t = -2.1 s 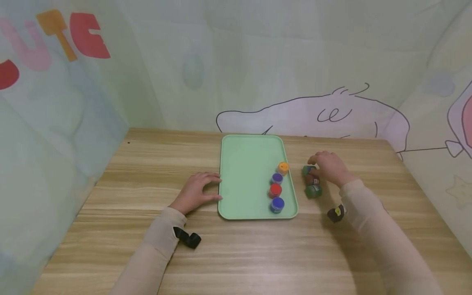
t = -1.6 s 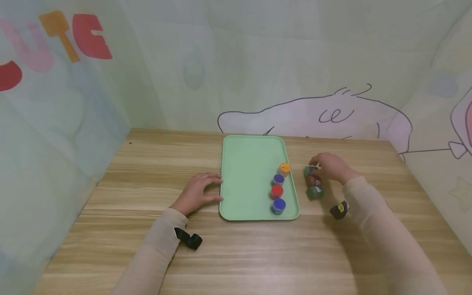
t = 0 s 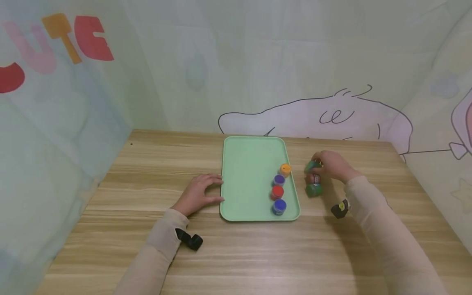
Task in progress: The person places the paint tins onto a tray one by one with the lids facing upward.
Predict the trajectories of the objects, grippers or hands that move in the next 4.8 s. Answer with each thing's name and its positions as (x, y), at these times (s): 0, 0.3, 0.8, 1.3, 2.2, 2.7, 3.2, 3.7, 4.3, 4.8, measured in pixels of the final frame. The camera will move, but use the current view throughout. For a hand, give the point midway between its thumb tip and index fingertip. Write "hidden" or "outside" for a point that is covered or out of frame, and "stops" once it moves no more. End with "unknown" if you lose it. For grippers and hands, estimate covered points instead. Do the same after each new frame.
teal-green lidded paint tin: (313, 166) (316, 163) (313, 162) (303, 170) (291, 177) (290, 178) stops
right hand: (301, 167) (304, 165) (302, 164) (292, 172) (281, 179) (280, 179) (279, 180) (278, 181) (280, 180) (285, 177)

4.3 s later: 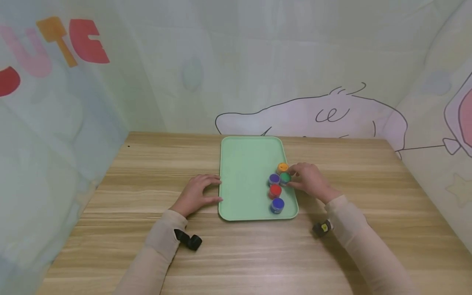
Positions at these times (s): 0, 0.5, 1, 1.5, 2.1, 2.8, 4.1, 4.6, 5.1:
reddish-brown lidded paint tin: (309, 177) (309, 177) (309, 177) (309, 177) (310, 176) (309, 177) (308, 169) (304, 175) (297, 182)
right hand: (277, 179) (283, 176) (293, 173) (298, 173) (299, 175) (296, 178) (297, 172) (293, 177) (286, 184)

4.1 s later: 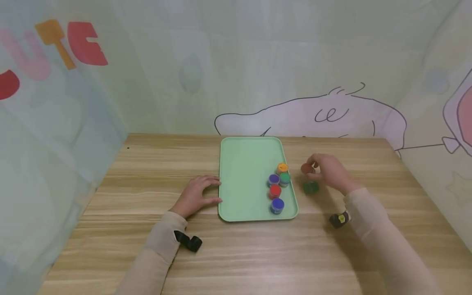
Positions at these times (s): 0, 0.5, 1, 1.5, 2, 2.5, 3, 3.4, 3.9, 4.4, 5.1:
reddish-brown lidded paint tin: (308, 169) (303, 176) (297, 183) (289, 188) stops
right hand: (296, 172) (292, 178) (285, 185) (279, 189) (278, 191) (278, 191) (278, 191) (281, 189) (289, 185) (296, 186) (300, 186)

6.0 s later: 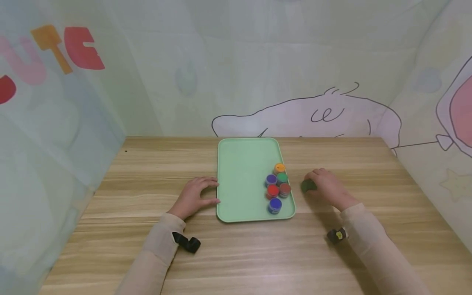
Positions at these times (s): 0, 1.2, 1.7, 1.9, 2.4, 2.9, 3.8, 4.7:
dark green lidded paint tin: (308, 186) (305, 189) (301, 192) (299, 193) (295, 196) (290, 200) stops
right hand: (297, 186) (295, 190) (290, 194) (288, 195) (285, 197) (280, 201) stops

